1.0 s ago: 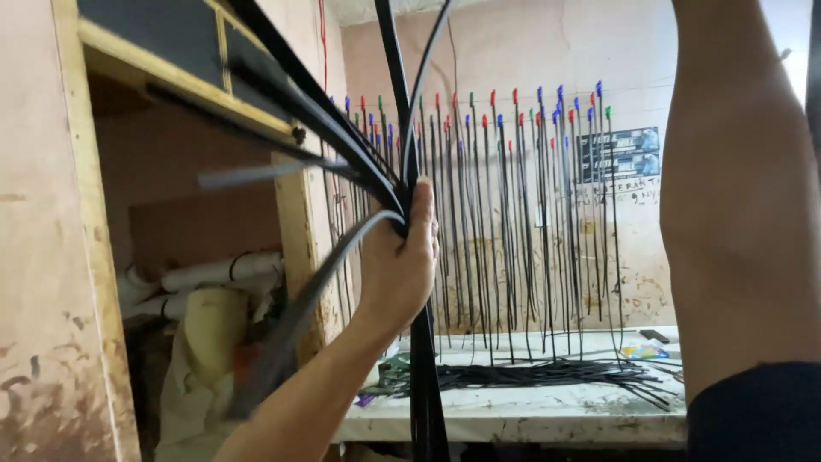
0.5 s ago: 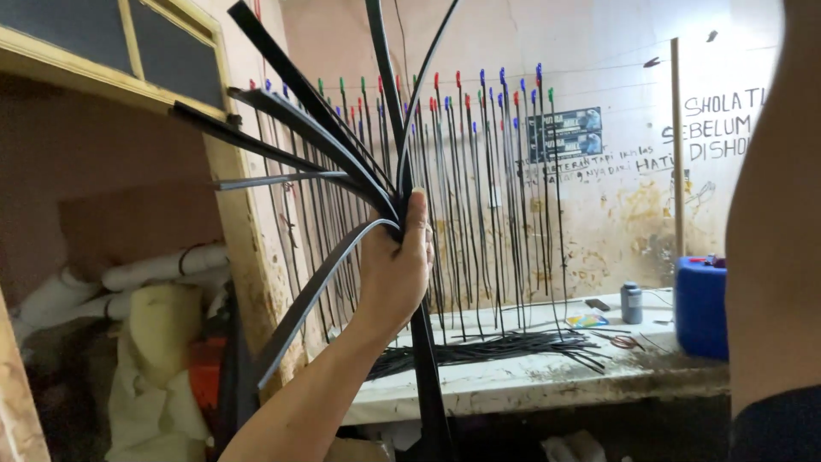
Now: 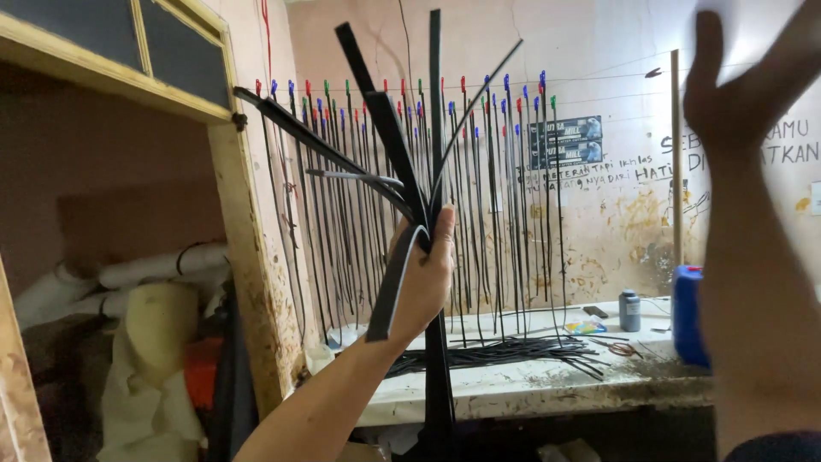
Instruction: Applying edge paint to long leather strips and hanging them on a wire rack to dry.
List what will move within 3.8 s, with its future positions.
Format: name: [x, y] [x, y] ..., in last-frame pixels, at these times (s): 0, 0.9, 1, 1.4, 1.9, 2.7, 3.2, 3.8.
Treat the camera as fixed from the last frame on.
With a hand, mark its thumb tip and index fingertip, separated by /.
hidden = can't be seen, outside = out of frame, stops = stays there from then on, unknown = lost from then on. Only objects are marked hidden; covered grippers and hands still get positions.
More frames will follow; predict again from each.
bundle of long black leather strips: [430, 244] [450, 390] [457, 436] outside [565, 446] [593, 395] [581, 392] [594, 370]
left hand: [452, 217]/[451, 235] outside outside outside outside outside outside [452, 445]/[459, 429]

